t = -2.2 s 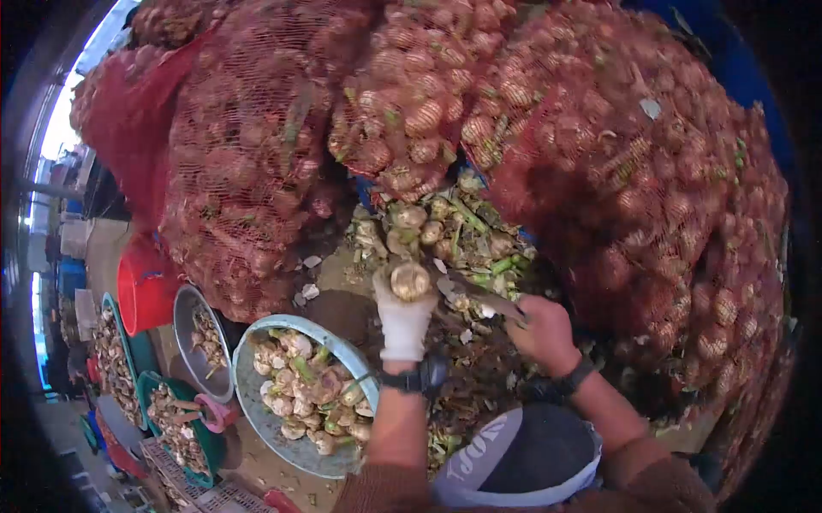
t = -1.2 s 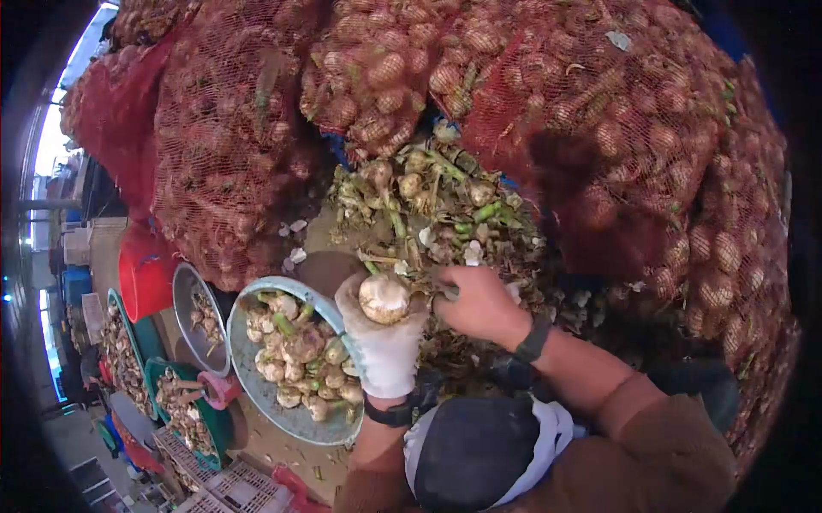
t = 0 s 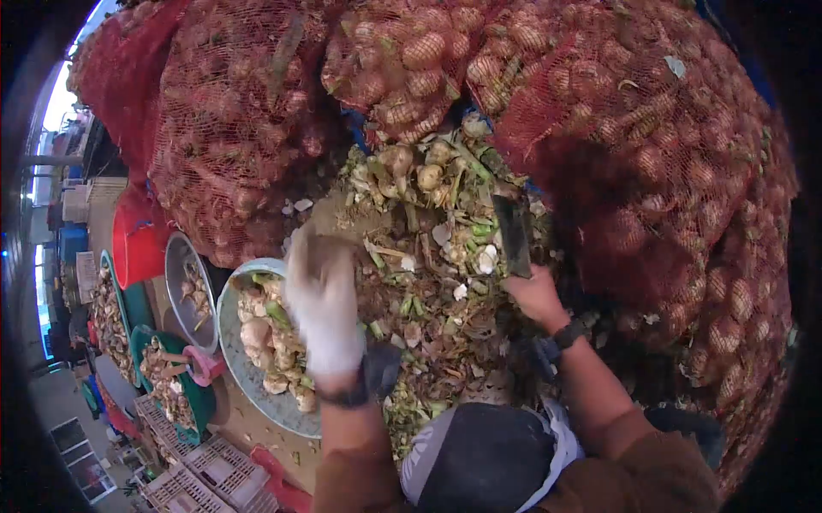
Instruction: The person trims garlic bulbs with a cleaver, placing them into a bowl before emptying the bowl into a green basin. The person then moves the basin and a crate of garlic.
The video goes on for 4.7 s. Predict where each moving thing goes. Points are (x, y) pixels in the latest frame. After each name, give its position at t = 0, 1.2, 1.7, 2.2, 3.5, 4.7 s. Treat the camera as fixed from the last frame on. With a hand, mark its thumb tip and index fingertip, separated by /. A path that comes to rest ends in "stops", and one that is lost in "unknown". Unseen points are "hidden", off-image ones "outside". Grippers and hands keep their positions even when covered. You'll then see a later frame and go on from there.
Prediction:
cleaver with wooden handle: (514, 236) (482, 229) (504, 231) (466, 258) (440, 279) (502, 256)
small garlic bulb with stalk: hidden (398, 330) (178, 335) (172, 345) hidden hidden
garlic bulb: hidden (446, 327) (461, 305) (417, 326) (415, 331) hidden
garlic bulb: hidden (398, 199) (398, 199) (398, 199) (398, 199) (441, 313)
left hand: (335, 249)/(303, 223) (413, 337)/(415, 312) (174, 343)/(178, 327) (437, 341)/(407, 293) (429, 334)/(419, 313) (449, 298)/(440, 273)
right hand: (509, 281)/(508, 279) (448, 331)/(438, 299) (474, 310)/(461, 270) (430, 326)/(425, 306) (437, 317)/(442, 313) (494, 294)/(493, 293)

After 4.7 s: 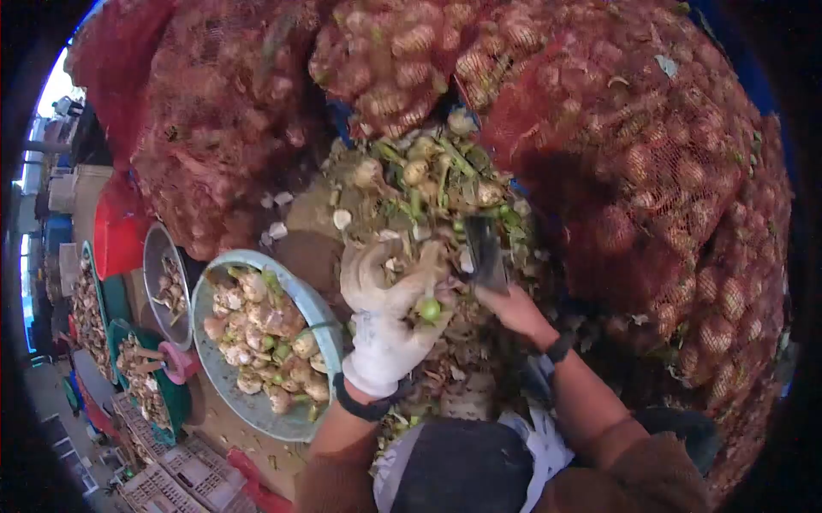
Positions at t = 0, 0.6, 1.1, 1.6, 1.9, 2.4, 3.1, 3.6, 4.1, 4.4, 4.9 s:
cleaver with wooden handle: (485, 254) (394, 329) (482, 246) (488, 259) (405, 318) (448, 277) (451, 249) (485, 240) (472, 279) (394, 328) (470, 279)
garlic bulb: (421, 308) (388, 295) (239, 338) hidden hidden hidden hidden hidden hidden hidden hidden
garlic bulb: (369, 173) (369, 173) (369, 173) (400, 207) (404, 276) (376, 297) (435, 338) (205, 298) stops
garlic bulb: (416, 172) (416, 172) (416, 172) (416, 172) (416, 172) (416, 172) (416, 172) (416, 172) (412, 253) (380, 295) (376, 317)
left hand: (430, 292)/(421, 265) (420, 300)/(376, 270) (297, 333)/(230, 324) (411, 219)/(380, 176) (418, 280)/(381, 245) (408, 306)/(359, 265) (438, 332)/(432, 292) (378, 220)/(385, 176) (434, 266)/(399, 225) (398, 300)/(366, 277) (409, 313)/(369, 288)
right hand: (477, 293)/(475, 292) (458, 320)/(466, 316) (491, 284)/(499, 280) (501, 287)/(510, 281) (468, 315)/(475, 310) (487, 298)/(494, 294) (443, 294)/(443, 289) (487, 281)/(488, 276) (487, 294)/(495, 291) (451, 326)/(461, 320) (485, 302)/(488, 298)

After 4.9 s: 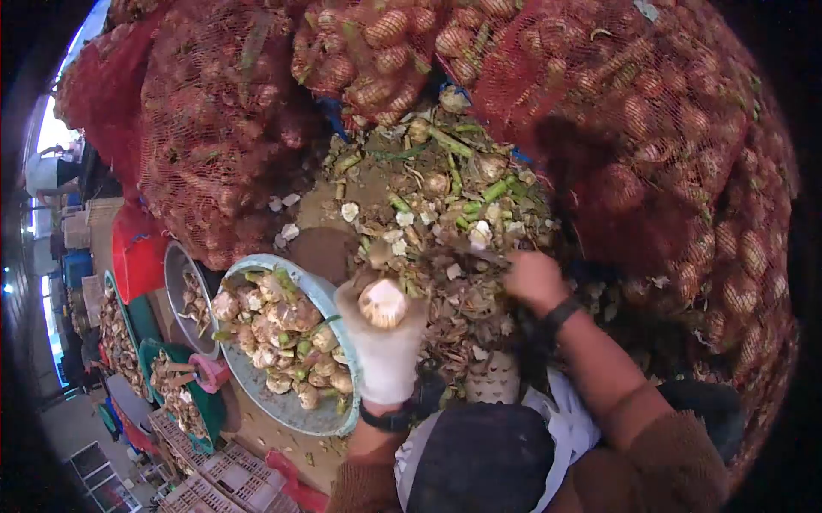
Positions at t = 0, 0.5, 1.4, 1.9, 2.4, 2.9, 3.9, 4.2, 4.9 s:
cleaver with wooden handle: (480, 255) (426, 288) (428, 292) (522, 256) (464, 268) (568, 188) (440, 303) (423, 294) (448, 289)
garlic bulb: (383, 303) (401, 309) hidden hidden hidden hidden hidden hidden hidden
garlic bulb: (437, 183) (437, 183) (413, 260) (391, 277) (403, 297) hidden hidden hidden hidden
garlic bulb: (491, 167) (491, 167) (491, 167) (491, 167) (491, 167) (491, 159) (427, 280) (399, 270) (441, 313)
left hand: (416, 295)/(374, 274) (410, 316)/(403, 290) (399, 257)/(389, 239) (426, 273)/(380, 253) (410, 299)/(402, 283) (494, 180)/(492, 145) (443, 294)/(399, 262) (415, 286)/(368, 253) (448, 308)/(446, 280)
right hand: (498, 278)/(501, 273) (466, 285)/(472, 272) (488, 291)/(495, 281) (514, 273)/(512, 265) (476, 275)/(480, 264) (544, 234)/(543, 228) (501, 287)/(505, 281) (475, 291)/(488, 287) (456, 286)/(467, 274)

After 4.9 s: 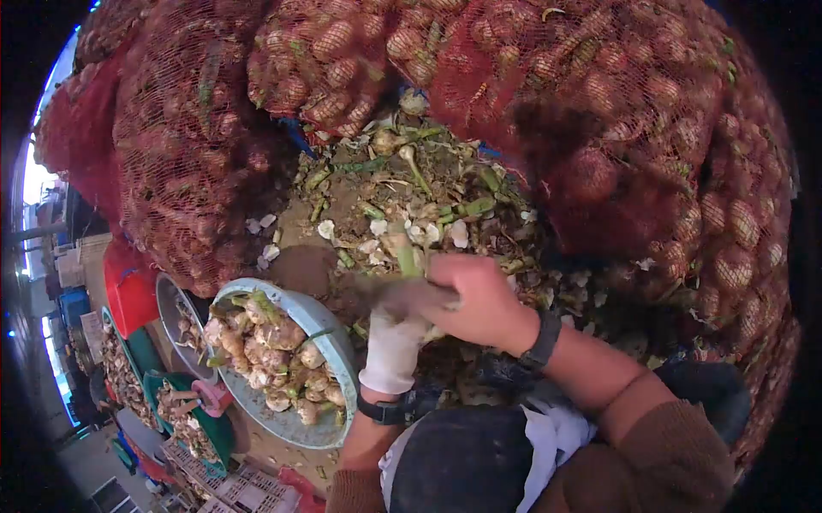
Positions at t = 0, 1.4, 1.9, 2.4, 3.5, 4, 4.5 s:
cleaver with wooden handle: (417, 298) (464, 176) (399, 313) (379, 321) (517, 231) (537, 234) (502, 263)
garlic bulb: (384, 141) (420, 256) (387, 282) (373, 288) hidden hidden hidden
left hand: (423, 315)/(420, 287) (433, 293)/(406, 252) (372, 282)/(380, 262) (382, 293)/(353, 276) (421, 98)/(400, 95) (433, 126)/(411, 95) (390, 245)/(378, 247)
right hand: (425, 294)/(435, 281) (440, 249)/(435, 245) (462, 295)/(465, 288) (444, 297)/(450, 291) (515, 267)/(518, 257) (527, 266)/(533, 257) (500, 277)/(509, 270)

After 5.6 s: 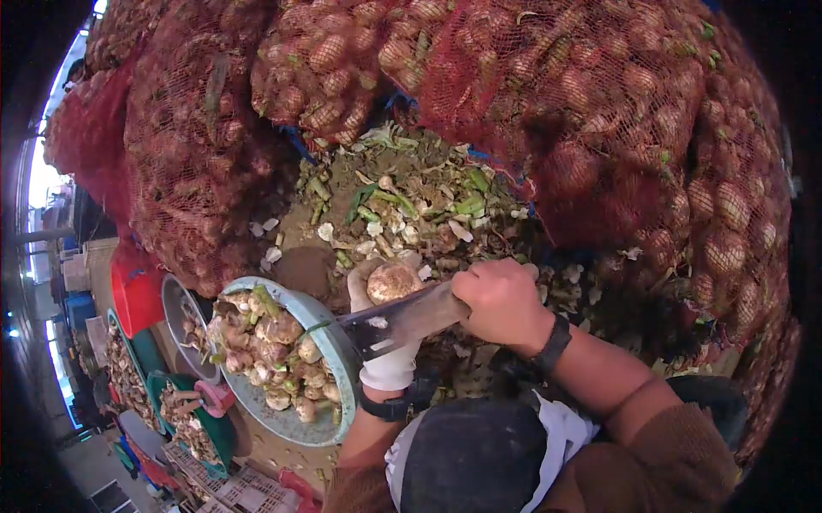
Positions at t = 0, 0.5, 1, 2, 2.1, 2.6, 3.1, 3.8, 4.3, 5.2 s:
cleaver with wooden handle: (401, 322) (449, 285) (476, 220) (341, 227) (312, 238) (315, 244) hidden (122, 493) (138, 435) (237, 455)
light blue plastic bowl: (285, 360) (285, 360) (285, 360) (285, 360) (285, 361) (325, 369) (492, 484) outside (119, 486) (178, 439)
garlic bulb: (393, 283) (397, 302) hidden hidden hidden hidden hidden hidden hidden hidden
left hand: (419, 286)/(376, 263) (432, 312)/(380, 285) (299, 318)/(241, 311) (227, 400)/(223, 417) (263, 412)/(265, 418) (319, 446)/(325, 437) outside outside outside/(128, 512) (210, 439)/(201, 438)
right hand: (463, 303)/(468, 295) (485, 287)/(487, 277) (479, 260)/(482, 251) (345, 281)/(344, 278) (313, 298)/(309, 291) (304, 259)/(303, 262) unknown

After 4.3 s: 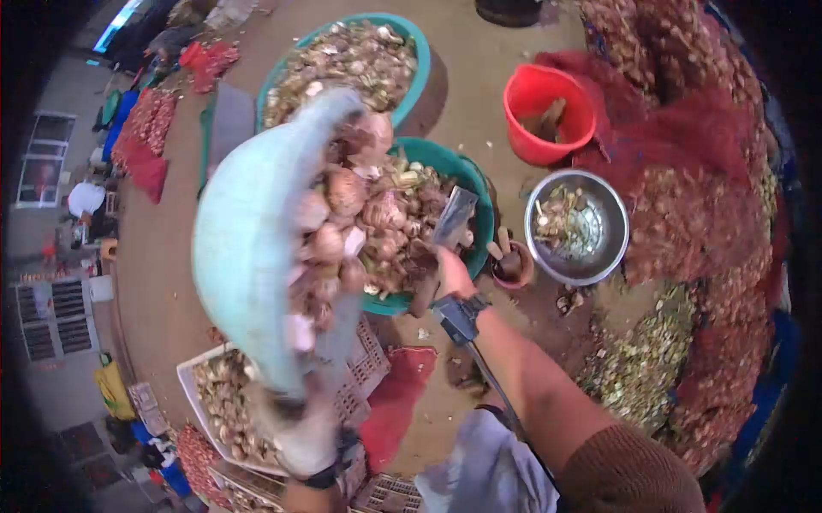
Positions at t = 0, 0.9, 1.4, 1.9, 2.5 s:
cleaver with wooden handle: (452, 219) (586, 367) (609, 357) (585, 359) (571, 358)
light blue plastic bowl: (276, 241) (362, 223) stops
garlic bulb: hidden hidden (513, 317) (482, 309) hidden
left hand: (325, 370)/(292, 355) (501, 306)/(486, 294) (571, 301)/(573, 290) (483, 320)/(471, 318) (441, 333)/(422, 336)
right hand: (426, 276)/(426, 251) (566, 377)/(559, 379) (588, 368)/(584, 367) (571, 368)/(563, 371) (559, 367)/(555, 369)

